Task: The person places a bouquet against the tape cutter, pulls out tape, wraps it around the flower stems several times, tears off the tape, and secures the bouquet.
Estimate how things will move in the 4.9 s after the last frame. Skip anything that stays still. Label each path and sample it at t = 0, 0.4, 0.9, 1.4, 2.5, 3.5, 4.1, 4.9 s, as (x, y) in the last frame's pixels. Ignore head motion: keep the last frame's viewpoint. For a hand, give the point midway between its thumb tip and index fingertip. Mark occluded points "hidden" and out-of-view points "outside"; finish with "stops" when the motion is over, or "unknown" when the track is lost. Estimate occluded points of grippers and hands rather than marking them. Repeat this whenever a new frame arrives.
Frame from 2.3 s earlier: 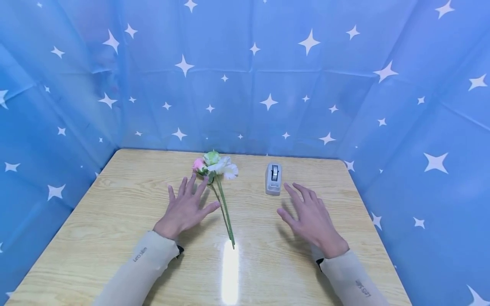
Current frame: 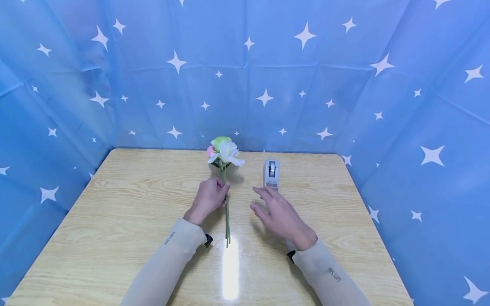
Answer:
artificial flower bouquet: (224, 174) (229, 168) (231, 168) (230, 170) (238, 178) (249, 188) stops
left hand: (234, 190) (242, 186) (246, 185) (248, 185) (254, 200) (255, 203) (254, 200) (263, 193)
right hand: (258, 197) (256, 193) (250, 194) (251, 197) (274, 200) (285, 202) (285, 203) (281, 189)

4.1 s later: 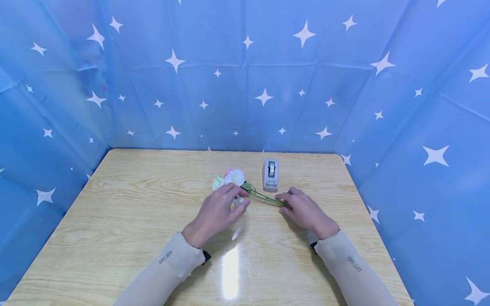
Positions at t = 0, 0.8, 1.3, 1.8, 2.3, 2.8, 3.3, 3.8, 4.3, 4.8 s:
left hand: (254, 201) (262, 194) (268, 192) (269, 189) (272, 190) (275, 189) (274, 190) (274, 190) (270, 194) (269, 206)
right hand: (284, 204) (281, 189) (278, 190) (278, 189) (281, 189) (280, 188) (279, 187) (280, 187) (278, 190) (278, 191)

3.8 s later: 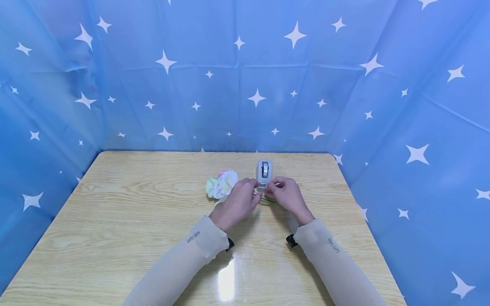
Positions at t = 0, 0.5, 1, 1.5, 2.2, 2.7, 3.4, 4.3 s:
left hand: (267, 190) (263, 194) (262, 206) (264, 206) (262, 200) (261, 198) (260, 196) (262, 193)
right hand: (273, 187) (271, 190) (271, 191) (269, 195) (270, 199) stops

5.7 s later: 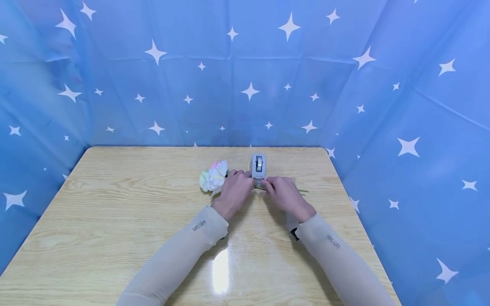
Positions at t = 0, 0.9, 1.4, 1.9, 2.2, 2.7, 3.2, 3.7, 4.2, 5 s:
artificial flower bouquet: (236, 181) (233, 180) (233, 180) (234, 177) (235, 175) (236, 175) (236, 173) (237, 169) stops
left hand: (259, 185) (256, 184) (255, 182) (265, 197) (265, 198) (263, 188) (262, 189) (263, 186) (263, 184) (263, 180)

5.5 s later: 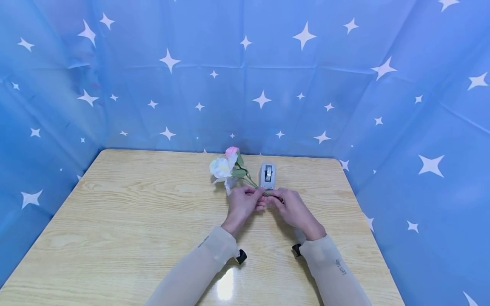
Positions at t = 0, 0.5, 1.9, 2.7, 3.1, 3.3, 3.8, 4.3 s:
artificial flower bouquet: (245, 177) (244, 177) (245, 185) (241, 188) (241, 189) (241, 188) stops

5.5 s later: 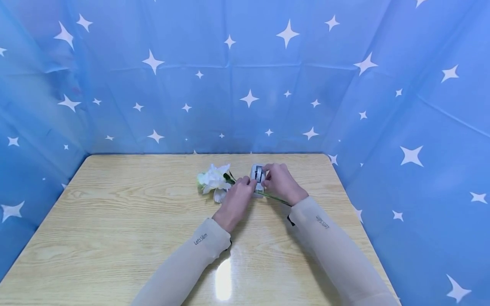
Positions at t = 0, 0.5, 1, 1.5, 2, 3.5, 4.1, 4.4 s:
artificial flower bouquet: (234, 184) (231, 185) (228, 190) (230, 191) (230, 191) (226, 191) stops
left hand: (257, 186) (254, 188) (254, 195) (255, 195) (254, 197) (251, 194) stops
right hand: (267, 176) (268, 177) (268, 177) (270, 178) (267, 205) stops

